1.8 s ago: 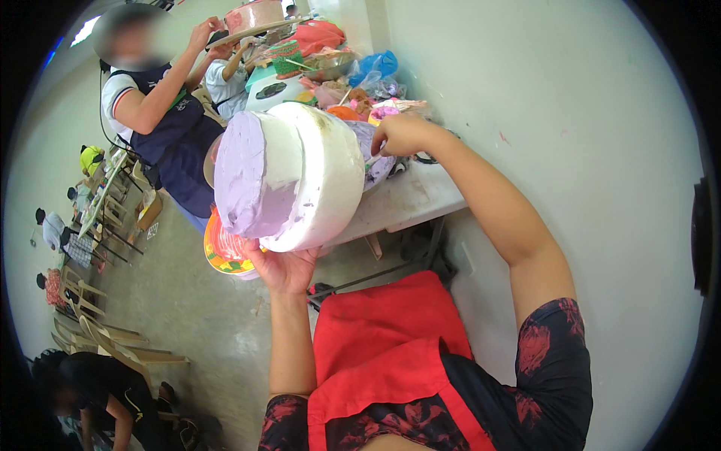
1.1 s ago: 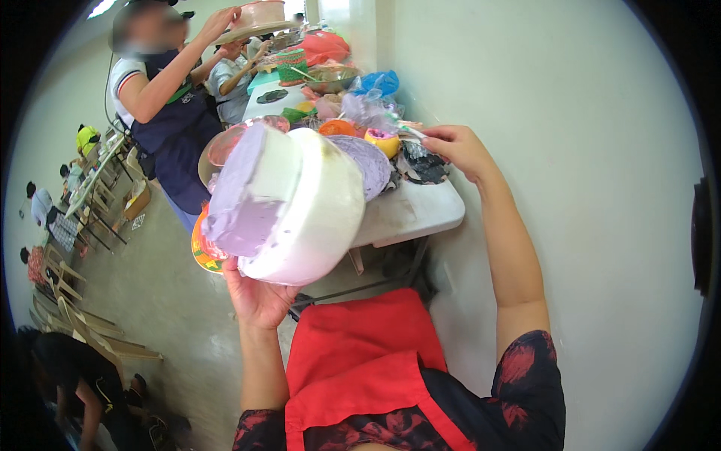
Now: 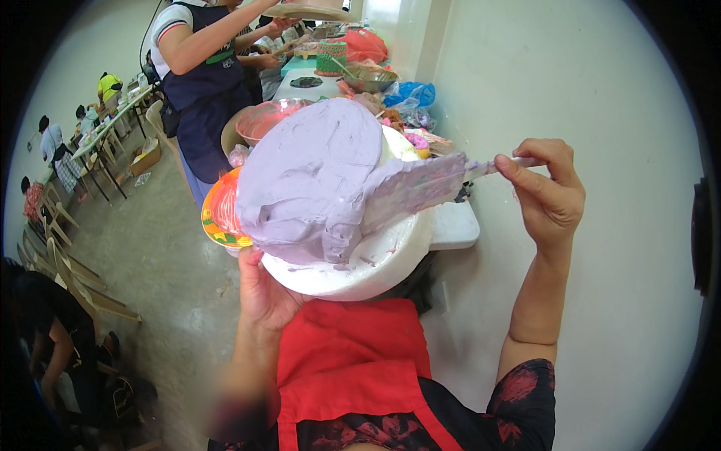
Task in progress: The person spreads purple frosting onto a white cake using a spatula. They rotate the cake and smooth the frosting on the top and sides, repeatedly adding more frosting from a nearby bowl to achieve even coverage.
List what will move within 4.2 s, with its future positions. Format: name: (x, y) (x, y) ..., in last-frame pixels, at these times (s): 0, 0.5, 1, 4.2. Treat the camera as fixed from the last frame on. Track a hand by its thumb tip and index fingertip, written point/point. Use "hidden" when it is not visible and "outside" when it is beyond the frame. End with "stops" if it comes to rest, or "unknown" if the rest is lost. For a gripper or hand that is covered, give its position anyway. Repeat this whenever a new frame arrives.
white cake with purple frosting: (331, 201) (300, 188) (304, 192) hidden
white-handled spatula: (456, 174) (445, 208) (439, 207) (429, 247)
left hand: (250, 244)/(292, 218) (240, 241)/(274, 218) (240, 247)/(273, 221) unknown
right hand: (504, 176)/(499, 159) (498, 208)/(489, 197) (495, 209)/(484, 194) (485, 232)/(474, 219)

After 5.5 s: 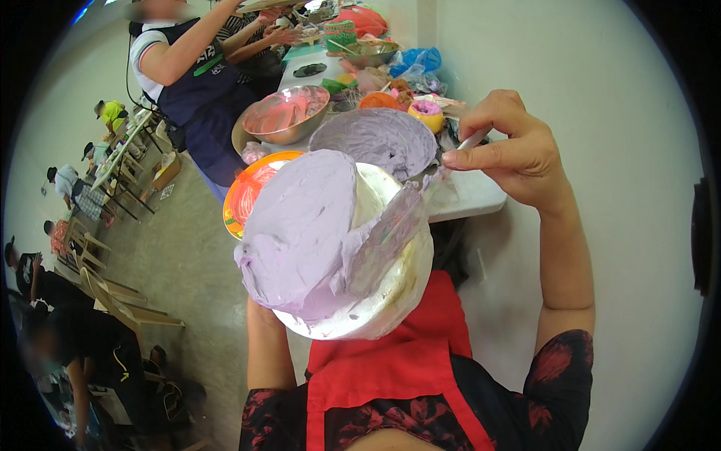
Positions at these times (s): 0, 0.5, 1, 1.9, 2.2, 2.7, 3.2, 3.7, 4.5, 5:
white cake with purple frosting: hidden hidden hidden (323, 239) hidden hidden hidden hidden (332, 245) (329, 253)
white-handled spatula: (422, 192) (432, 179) (417, 204) (427, 184) (432, 184) (458, 178) (412, 218) (463, 169) (443, 210) (470, 169)
right hand: (464, 167)/(448, 162) (474, 154)/(458, 145) (475, 183)/(456, 178) (489, 165)/(461, 157) (486, 163)/(463, 156) (496, 167)/(488, 155) (460, 189)/(439, 190) (508, 163)/(496, 150) (503, 197)/(486, 181) (524, 164)/(508, 151)

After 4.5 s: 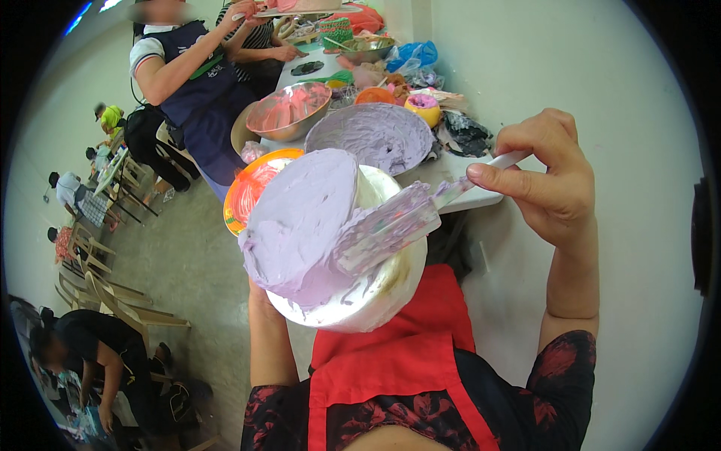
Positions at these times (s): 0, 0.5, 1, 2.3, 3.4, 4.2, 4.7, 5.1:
white cake with purple frosting: (331, 240) (328, 248) (334, 251) (334, 250) hidden (390, 221) (395, 155) (391, 142)
white-handled spatula: (435, 202) (463, 160) (426, 205) (460, 155) (449, 154) (497, 134) (529, 123) (521, 140)
right hand: (497, 187)/(478, 170) (519, 153)/(501, 139) (481, 184)/(460, 179) (500, 150)/(489, 135) (446, 200)/(437, 197) (466, 187)/(463, 175) (495, 158)/(473, 140) (485, 168)/(465, 146)

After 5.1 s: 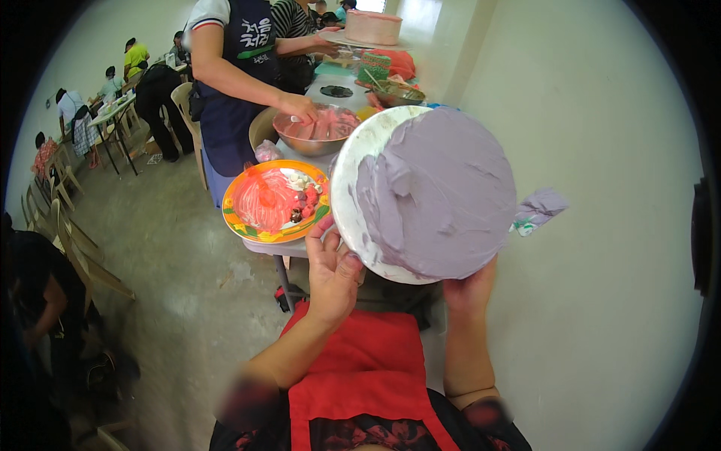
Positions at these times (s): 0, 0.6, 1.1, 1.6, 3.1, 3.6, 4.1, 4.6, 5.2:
white cake with purple frosting: (421, 194) (415, 185) (399, 173) (390, 190) (354, 191) (362, 204) (356, 198) (348, 198) (355, 209)
white-handled spatula: (524, 223) (497, 237) (511, 235) (483, 252) (480, 257) (482, 240) (450, 257) (470, 261) (458, 263)
left hand: (360, 256)/(318, 211) (388, 260)/(329, 202) (346, 226)/(335, 183) (323, 216)/(342, 193) (298, 238)/(297, 205) (298, 250)/(295, 208) (296, 242)/(300, 209) (290, 247)/(292, 211) (290, 251)/(296, 214)
right hand: (489, 238)/(475, 216) (457, 248)/(454, 243) (489, 254)/(472, 249) (496, 259)/(506, 249) (496, 264)/(506, 252) (497, 244)/(504, 234) (472, 260)/(479, 248) (492, 260)/(502, 250) (485, 262)/(493, 254)

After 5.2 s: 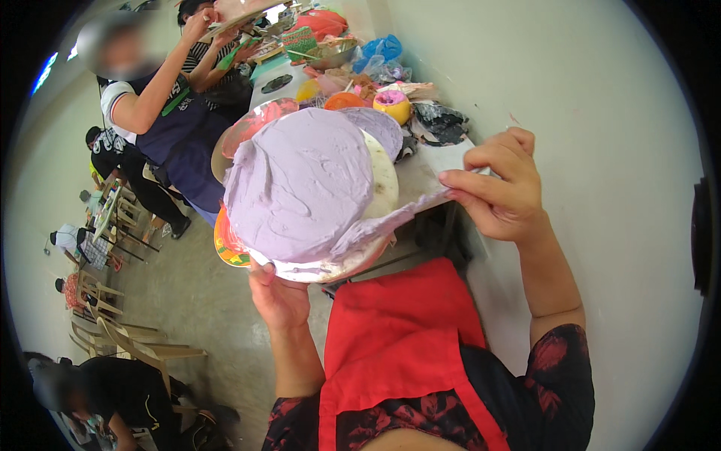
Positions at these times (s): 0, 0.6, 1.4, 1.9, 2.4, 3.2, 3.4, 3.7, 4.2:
white cake with purple frosting: (309, 195) (229, 203) (275, 150) (281, 148) (250, 177) (321, 193) (317, 196) (305, 194) (303, 192)
white-handled spatula: (418, 205) (436, 91) (378, 151) (388, 148) (407, 112) (433, 176) (441, 164) (471, 145) (437, 175)
left hand: (263, 267)/(262, 228) (213, 286)/(224, 235) (255, 220)/(269, 181) (254, 222)/(275, 181) (227, 256)/(238, 216) (261, 254)/(284, 216) (260, 258)/(277, 220) (255, 261)/(270, 224) (257, 264)/(264, 226)
right hand: (456, 189)/(453, 178) (468, 116)/(467, 100) (389, 137)/(387, 138) (406, 139)/(403, 142) (448, 131)/(434, 126) (482, 167)/(458, 159) (490, 155)/(467, 148) (518, 154)/(496, 138) (492, 172)/(465, 162)

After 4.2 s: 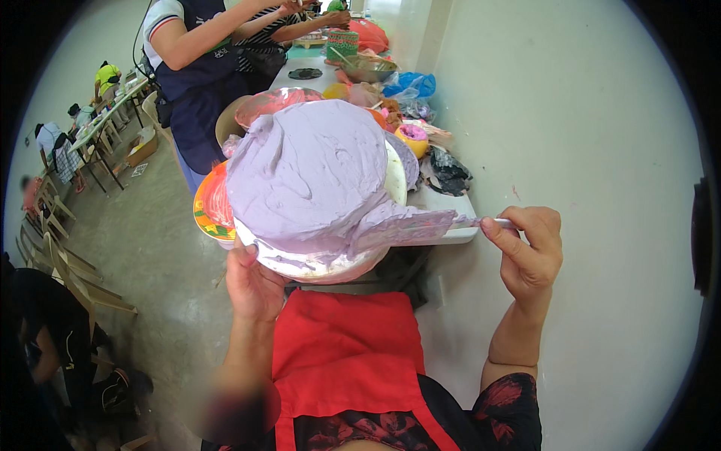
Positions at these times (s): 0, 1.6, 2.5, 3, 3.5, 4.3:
white cake with purple frosting: (314, 191) (329, 208) (325, 236) (323, 234) (320, 232) (328, 170)
white-handled spatula: (454, 222) (459, 244) (466, 255) (471, 248) (513, 254) (518, 237)
left hand: (245, 245)/(259, 209) (252, 251)/(268, 212) (229, 249)/(266, 221) unknown
right hand: (499, 235)/(486, 221) (504, 247)/(490, 240) (511, 251)/(498, 244) (516, 242)/(502, 236) (543, 254)/(538, 245) (527, 251)/(532, 241)

